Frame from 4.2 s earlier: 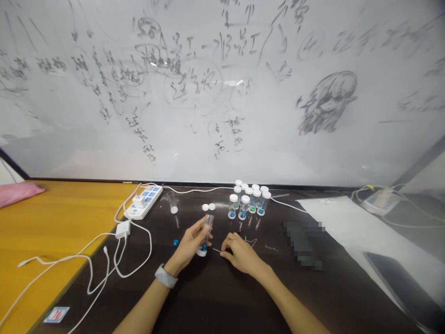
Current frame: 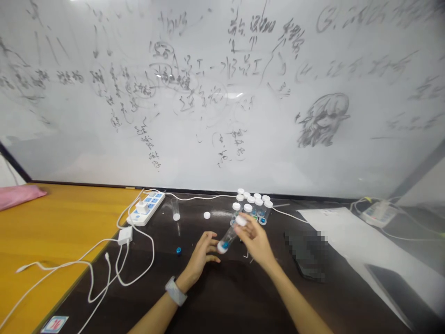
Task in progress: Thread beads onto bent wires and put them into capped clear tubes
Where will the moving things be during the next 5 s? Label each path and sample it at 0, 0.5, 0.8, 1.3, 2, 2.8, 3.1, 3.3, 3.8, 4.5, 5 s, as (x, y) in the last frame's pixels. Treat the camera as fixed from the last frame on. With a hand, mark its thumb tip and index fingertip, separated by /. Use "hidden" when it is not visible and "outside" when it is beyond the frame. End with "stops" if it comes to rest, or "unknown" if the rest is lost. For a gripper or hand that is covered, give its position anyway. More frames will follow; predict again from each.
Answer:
clear tube with a blue bead inside: (231, 235) (256, 218) stops
white tube cap: (241, 221) (259, 207) stops
blue bead: (179, 250) (179, 250) (179, 250) (179, 250) (180, 250) (219, 244) (220, 246) (226, 252) stops
long bent wire: (254, 254) (254, 254) (254, 254) (254, 254) (254, 254) (254, 258) (246, 247) (238, 243) (234, 248) stops
left hand: (211, 234)/(216, 236) (204, 229)/(212, 239) (205, 229)/(212, 240) (197, 223)/(201, 232) (183, 255)/(183, 248) (225, 246)/(224, 246) (224, 248)/(224, 245) (231, 257)/(230, 253) (232, 261)/(232, 256) (232, 258)/(233, 255) (231, 257)/(232, 255)
right hand: (237, 228)/(239, 215) (256, 214)/(258, 204) (255, 215)/(257, 204) (250, 224)/(247, 219) (253, 243)/(250, 244) (254, 251)/(254, 255) (249, 238)/(245, 242) (241, 237)/(235, 238) (239, 242)/(231, 244) (241, 245)/(233, 248) (241, 246)/(231, 247)

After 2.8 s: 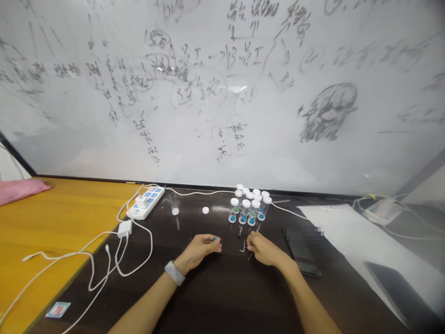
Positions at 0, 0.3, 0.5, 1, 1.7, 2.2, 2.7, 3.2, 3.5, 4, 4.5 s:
blue bead: (216, 239) (216, 241) (222, 247) (224, 250) (225, 249) (224, 249) (226, 251) (217, 242) (202, 226) (192, 221) (202, 227)
long bent wire: (250, 253) (242, 242) (233, 239) (229, 243) (229, 245) (227, 245) (222, 236) (217, 226) (198, 212) (187, 210) (200, 217)
left hand: (222, 241)/(221, 241) (220, 243)/(221, 240) (227, 252)/(226, 248) (227, 256)/(228, 251) (227, 253)/(229, 250) (226, 252)/(228, 249) (225, 254)/(229, 249) (220, 241)/(221, 237) (203, 225)/(204, 221) (194, 221)/(193, 217) (205, 228)/(205, 224)
right hand: (251, 246)/(251, 250) (246, 234)/(242, 237) (238, 233)/(232, 234) (235, 238)/(228, 239) (238, 241)/(229, 243) (237, 242)/(227, 243) (235, 245)/(224, 242) (249, 225)/(244, 221) (221, 241)/(216, 240) (192, 240)/(190, 240) (218, 235)/(219, 242)

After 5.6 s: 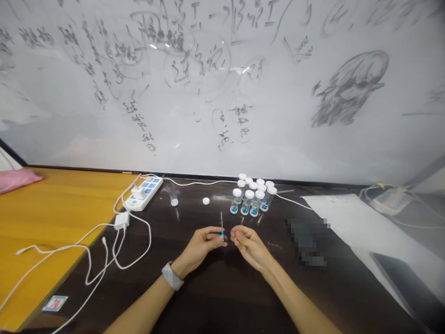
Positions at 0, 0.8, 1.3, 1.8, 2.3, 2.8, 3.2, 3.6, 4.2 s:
right hand: (235, 233)/(233, 230) (232, 233)/(232, 230) (225, 235)/(225, 235) (224, 234)/(223, 234) (225, 235)/(223, 235) (227, 238)/(223, 241) (229, 239)/(225, 243) (229, 236)/(224, 241) (251, 233)/(246, 237)

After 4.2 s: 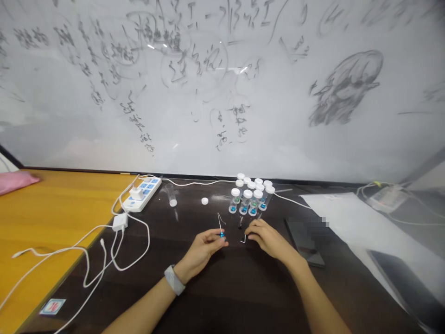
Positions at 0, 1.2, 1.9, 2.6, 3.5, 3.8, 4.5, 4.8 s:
blue bead: (222, 235) (225, 239) (225, 238) (225, 239) (225, 239) (225, 239) (226, 240) (227, 243)
long bent wire: (220, 221) (223, 223) (223, 223) (223, 223) (223, 223) (225, 224) (225, 225) (227, 227)
short L-shaped metal key: (244, 239) (228, 232) (228, 232) (228, 235) (231, 238) (231, 238) (231, 239) hidden
left hand: (225, 241)/(225, 231) (227, 245)/(228, 234) (226, 245)/(228, 235) (227, 245)/(228, 235) (227, 246)/(229, 236) (228, 247)/(230, 236) (229, 247)/(231, 237) (232, 250)/(233, 241)
right hand: (250, 233)/(245, 236) (230, 233)/(229, 232) (230, 233)/(228, 232) (227, 235)/(229, 238) (228, 240)/(223, 238) (228, 238)/(227, 240) (231, 240)/(227, 240) (232, 241)/(232, 246)

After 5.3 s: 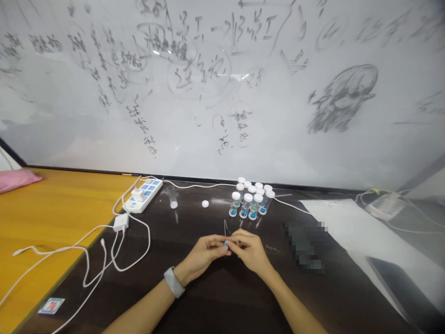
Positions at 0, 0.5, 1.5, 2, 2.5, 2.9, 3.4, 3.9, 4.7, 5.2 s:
blue bead: (225, 244) (225, 243) (221, 239) (220, 239) (212, 230) (213, 232) (218, 233) (221, 235) stops
long bent wire: (225, 227) (224, 227) (219, 225) (218, 225) (205, 219) (201, 220) (202, 226) (203, 228) stops
short L-shaped metal key: hidden hidden (226, 238) (226, 238) (224, 237) (224, 251) stops
left hand: (229, 250)/(231, 240) (229, 250)/(230, 241) (225, 245)/(223, 239) (226, 245)/(224, 238) (217, 233)/(214, 230) (213, 230)/(212, 228) (217, 234)/(216, 231) (219, 237)/(219, 230) stops
right hand: (228, 241)/(226, 244) (231, 242)/(225, 246) (233, 237)/(233, 245) (232, 237)/(232, 247) (232, 239)/(231, 244) (234, 234)/(234, 234) (230, 232)/(226, 232) (224, 240)/(224, 237) (227, 235)/(227, 237) (229, 233)/(227, 247)

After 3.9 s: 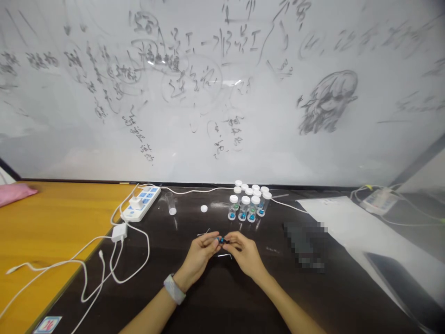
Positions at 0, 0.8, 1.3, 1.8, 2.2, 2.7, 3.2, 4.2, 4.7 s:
right hand: (224, 244)/(224, 241) (227, 240)/(227, 242) (229, 237)/(227, 252) (231, 242)/(229, 249) (230, 244)/(229, 249) (230, 243)/(230, 252) (231, 243)/(230, 251) (230, 247)/(227, 242) (229, 247)/(226, 241)

